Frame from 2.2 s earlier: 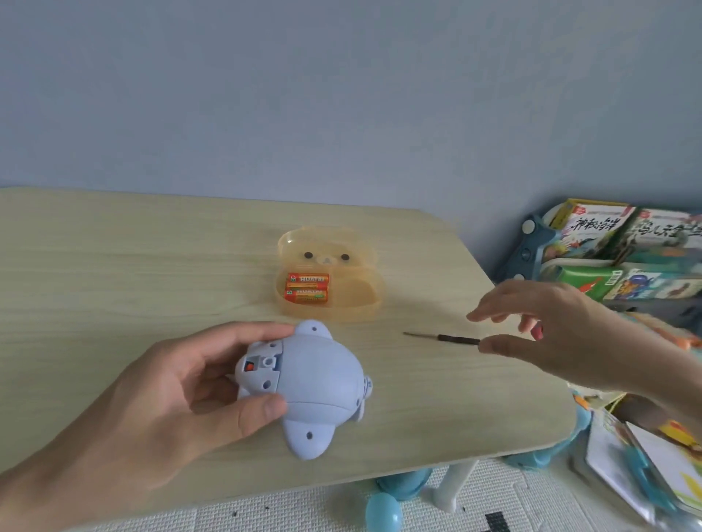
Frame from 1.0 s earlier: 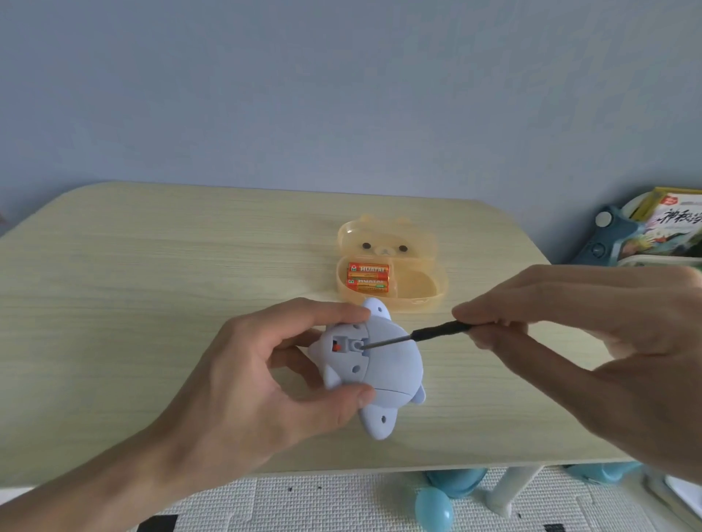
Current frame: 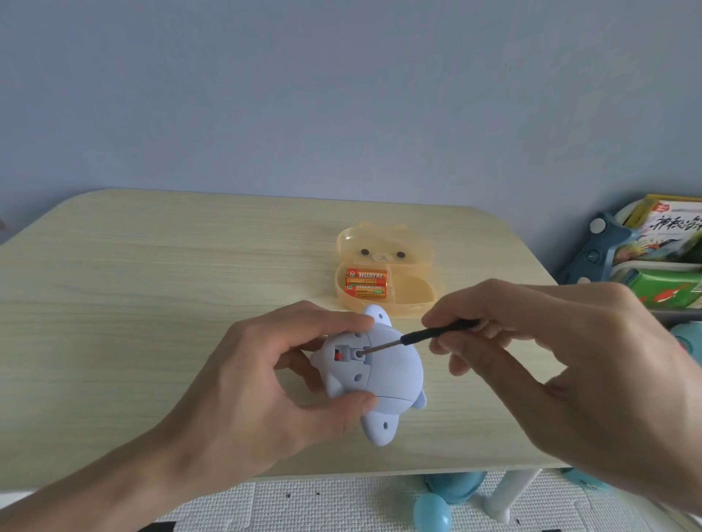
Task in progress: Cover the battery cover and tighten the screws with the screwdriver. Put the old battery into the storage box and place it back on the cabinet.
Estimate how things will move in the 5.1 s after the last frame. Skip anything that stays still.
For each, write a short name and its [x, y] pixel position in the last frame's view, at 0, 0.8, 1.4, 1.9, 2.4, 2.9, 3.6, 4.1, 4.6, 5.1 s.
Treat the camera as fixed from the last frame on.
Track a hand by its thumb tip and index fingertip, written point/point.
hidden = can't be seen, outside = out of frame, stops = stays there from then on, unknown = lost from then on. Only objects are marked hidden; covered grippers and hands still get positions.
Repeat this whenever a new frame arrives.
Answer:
light blue plastic toy: [373, 372] [374, 369] [375, 369] [274, 317] [281, 262] [288, 254] stops
small black-handled screwdriver: [417, 337] [414, 339] [418, 340] [486, 321] [475, 369] stops
translucent orange bear-face storage box: [386, 274] [386, 274] [386, 274] [386, 274] [386, 274] [386, 274] [415, 281] [426, 300] stops
left hand: [367, 399]/[370, 324] [367, 396]/[373, 323] [366, 400]/[373, 326] [252, 330]/[257, 275] [256, 270]/[258, 232] [270, 192]/[265, 169] [394, 244]/[380, 211] [406, 308]/[410, 278] [406, 319]/[409, 284] [429, 337]/[417, 267]
right hand: [444, 336]/[432, 335] [428, 322]/[431, 348] [437, 324]/[462, 357] [510, 326]/[503, 333] [492, 379]/[486, 373] [454, 305]/[455, 249] [447, 333]/[462, 217] [472, 300]/[460, 267] [474, 323]/[456, 269] [489, 371]/[480, 363]

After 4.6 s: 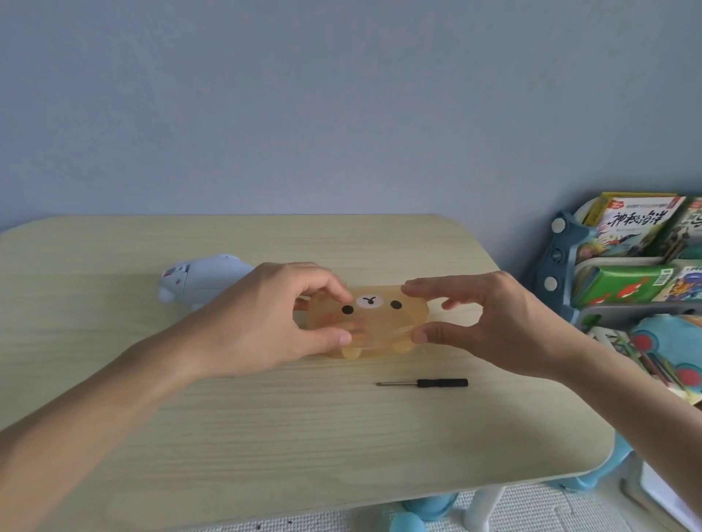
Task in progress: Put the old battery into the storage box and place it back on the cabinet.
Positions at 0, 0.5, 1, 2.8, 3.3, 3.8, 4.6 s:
small black-handled screwdriver: [423, 383] [424, 381] outside hidden hidden hidden hidden
translucent orange bear-face storage box: [369, 320] [376, 320] [385, 47] hidden hidden hidden hidden
left hand: [352, 337]/[355, 300] [379, 353]/[367, 280] [381, 103]/[363, 24] unknown
right hand: [416, 338]/[402, 282] [438, 385]/[428, 378] outside unknown

